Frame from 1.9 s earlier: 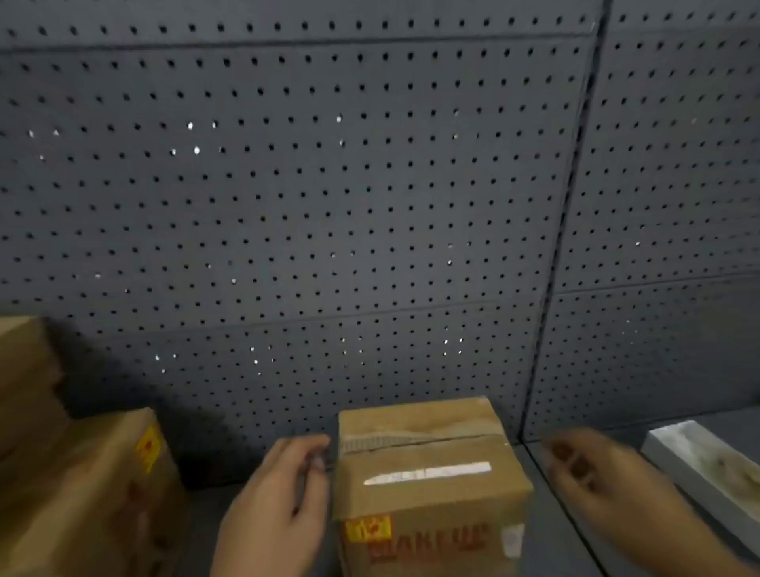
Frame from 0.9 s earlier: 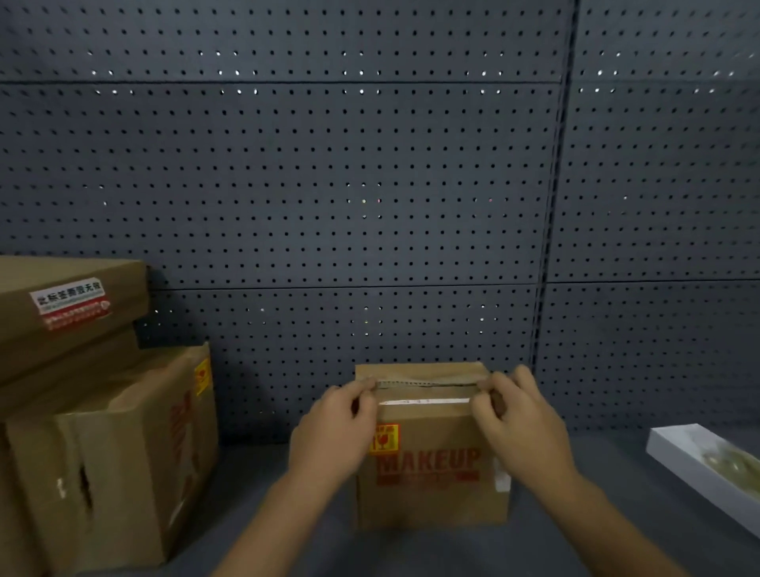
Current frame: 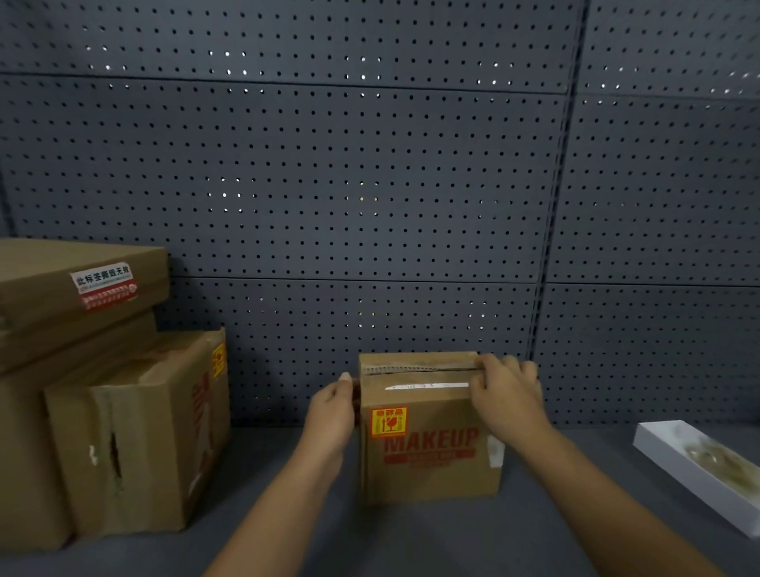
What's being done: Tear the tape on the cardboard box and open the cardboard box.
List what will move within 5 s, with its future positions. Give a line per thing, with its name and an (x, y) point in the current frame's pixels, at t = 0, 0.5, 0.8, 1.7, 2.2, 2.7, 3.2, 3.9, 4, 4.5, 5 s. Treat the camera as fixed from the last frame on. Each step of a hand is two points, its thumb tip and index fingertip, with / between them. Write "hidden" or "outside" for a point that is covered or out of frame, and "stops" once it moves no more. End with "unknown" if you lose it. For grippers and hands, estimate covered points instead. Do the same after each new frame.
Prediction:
small cardboard box with red MAKEUP print: (430, 429) (441, 431) (438, 430) (386, 426) stops
left hand: (346, 374)/(372, 384) (365, 388)/(370, 387) (360, 388)/(367, 390) (423, 361)/(420, 358) (392, 355)/(390, 349) (394, 352)/(393, 341) (394, 355)/(399, 338) (402, 353)/(407, 342) (398, 352)/(406, 342) (408, 359)/(409, 341) (440, 408)/(415, 347)
right hand: (483, 370)/(479, 359) (394, 375)/(392, 368) (377, 434)/(380, 364) (456, 347)/(453, 337) (419, 345)/(402, 347) (410, 342)/(410, 345) (421, 335)/(419, 343) (423, 349)/(421, 352) (424, 341)/(425, 350) (433, 330)/(445, 347) (458, 370)/(452, 369)

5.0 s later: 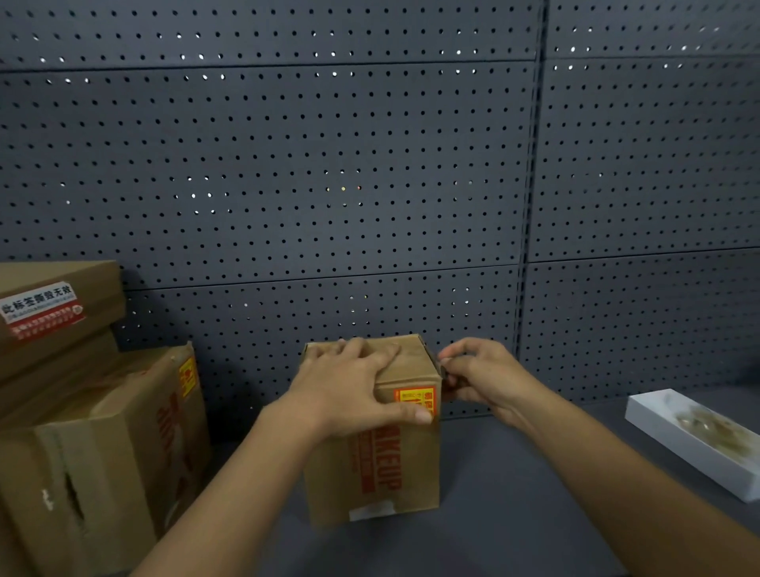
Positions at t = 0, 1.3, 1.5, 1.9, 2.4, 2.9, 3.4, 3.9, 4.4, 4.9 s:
small cardboard box with red MAKEUP print: (373, 434) (421, 458) (421, 452) (419, 443) (418, 444) (416, 442) (402, 443) (385, 445) stops
strip of clear packing tape: hidden (385, 365) (407, 368) (453, 363) (451, 372) (487, 361) (472, 373) (456, 386) (471, 413) hidden
left hand: (427, 408)/(397, 344) (370, 363)/(391, 372) (374, 364)/(380, 355) (374, 371)/(371, 354) (420, 364)/(412, 346) (423, 369)/(417, 350) (452, 371)/(440, 368) (432, 376)/(424, 369) (464, 462)/(432, 359) (465, 455)/(445, 361)
right hand: (444, 363)/(438, 363) (392, 355)/(385, 354) (415, 339)/(407, 347) (509, 341)/(486, 342) (469, 369)/(488, 350) (536, 371)/(517, 354) (465, 352)/(475, 371) (453, 380)/(480, 396) (473, 421)/(490, 435) (459, 381)/(471, 410)

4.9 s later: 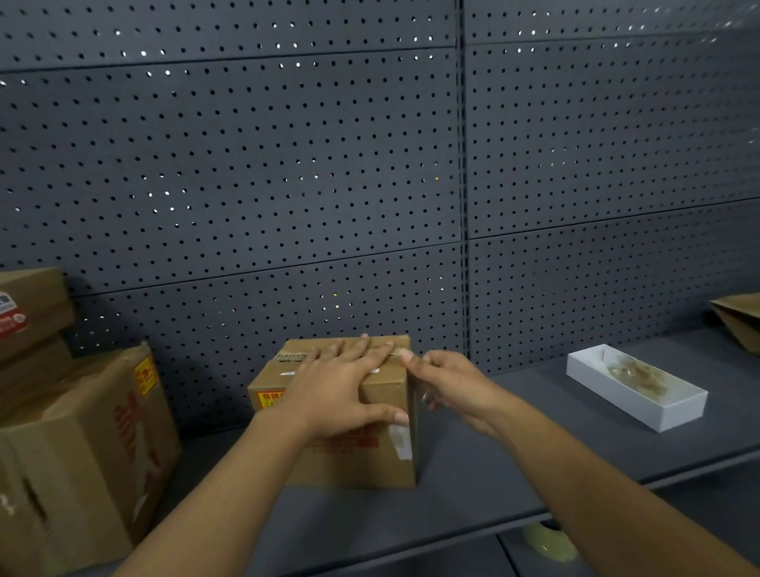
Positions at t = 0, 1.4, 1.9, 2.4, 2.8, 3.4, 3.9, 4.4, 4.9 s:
small cardboard box with red MAKEUP print: (340, 418) (394, 410) (394, 404) (393, 404) (392, 403) (387, 407) (383, 406) (391, 402) (393, 399)
strip of clear packing tape: hidden (358, 326) (393, 312) (432, 295) (434, 308) (432, 308) (429, 309) hidden hidden
left hand: (408, 416)/(392, 336) (330, 337)/(354, 329) (326, 330)/(328, 315) (345, 330)/(368, 329) (365, 326)/(361, 317) (349, 339)/(348, 353) (342, 325)/(309, 325) (354, 318)/(328, 366) (372, 318)/(385, 321)
right hand: (403, 351)/(417, 377) (356, 312)/(364, 312) (395, 277)/(404, 282) (417, 234)/(413, 293) (417, 313)/(407, 319) (386, 330)/(414, 327) (404, 321)/(406, 323) (421, 312)/(412, 317) (422, 311)/(424, 316)

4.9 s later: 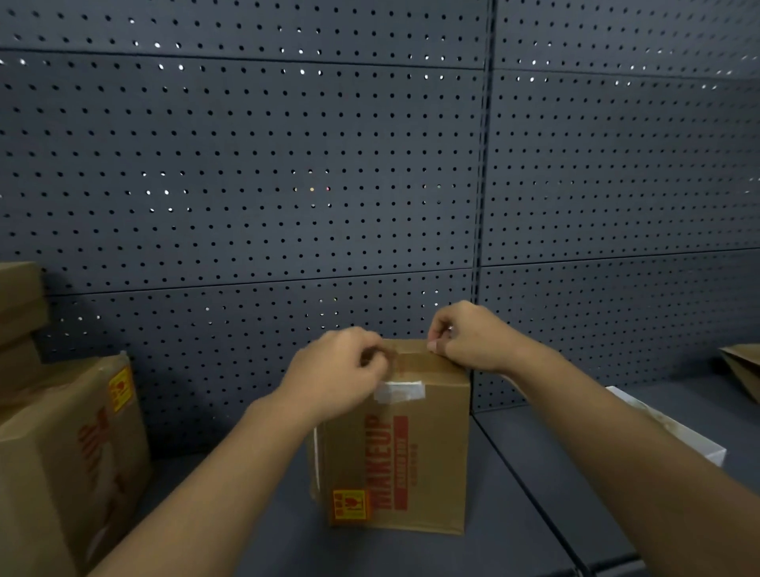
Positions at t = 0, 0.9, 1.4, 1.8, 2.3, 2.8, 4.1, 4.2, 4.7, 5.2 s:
left hand: (378, 347)/(392, 350) (400, 352)/(410, 335) (400, 357)/(399, 333) (418, 382)/(401, 339) (425, 381)/(405, 337) (447, 346)/(453, 339) (474, 342)/(448, 334) (446, 343)/(430, 346) (410, 364)/(399, 349) (396, 354)/(398, 358)
right hand: (431, 341)/(432, 347) (433, 346)/(438, 350) (436, 344)/(437, 351) (433, 332)/(428, 345) (432, 311)/(432, 344) (526, 323)/(535, 334) (586, 378)/(611, 389) (550, 361)/(575, 376) (440, 347)/(428, 349) (443, 348)/(443, 353)

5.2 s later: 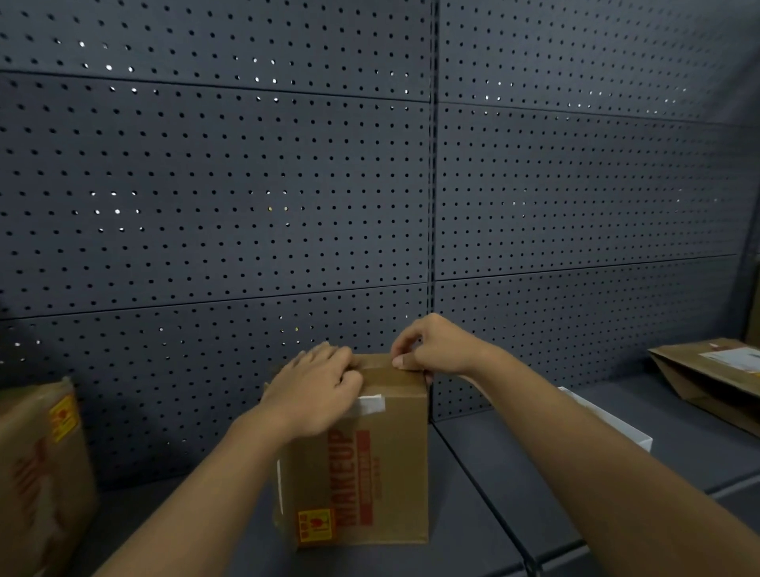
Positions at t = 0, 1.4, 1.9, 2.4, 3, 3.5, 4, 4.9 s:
left hand: (353, 367)/(355, 371) (359, 395)/(354, 350) (365, 406)/(349, 347) (369, 403)/(342, 348) (355, 413)/(340, 355) (337, 403)/(341, 358) (341, 404)/(343, 361) (356, 395)/(360, 354)
right hand: (398, 360)/(399, 364) (401, 368)/(399, 365) (409, 358)/(406, 367) (407, 358)/(402, 369) (399, 363)/(396, 370) (353, 412)/(359, 406) (355, 397)/(367, 409) (404, 364)/(413, 369)

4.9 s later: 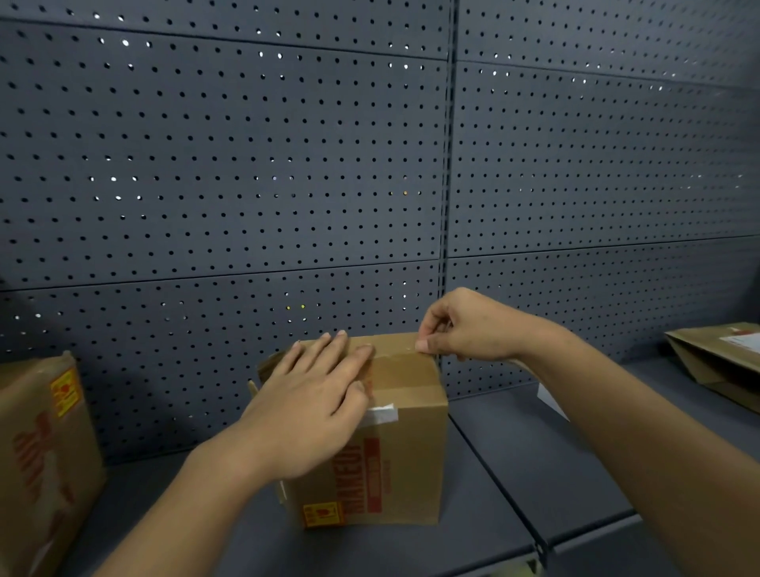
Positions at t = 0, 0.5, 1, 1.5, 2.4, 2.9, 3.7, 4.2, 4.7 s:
right hand: (416, 343)/(426, 349) (426, 333)/(423, 339) (406, 341)/(406, 345) (403, 342)/(408, 346) (404, 340)/(411, 345) (414, 329)/(411, 340) (403, 336)/(407, 344) stops

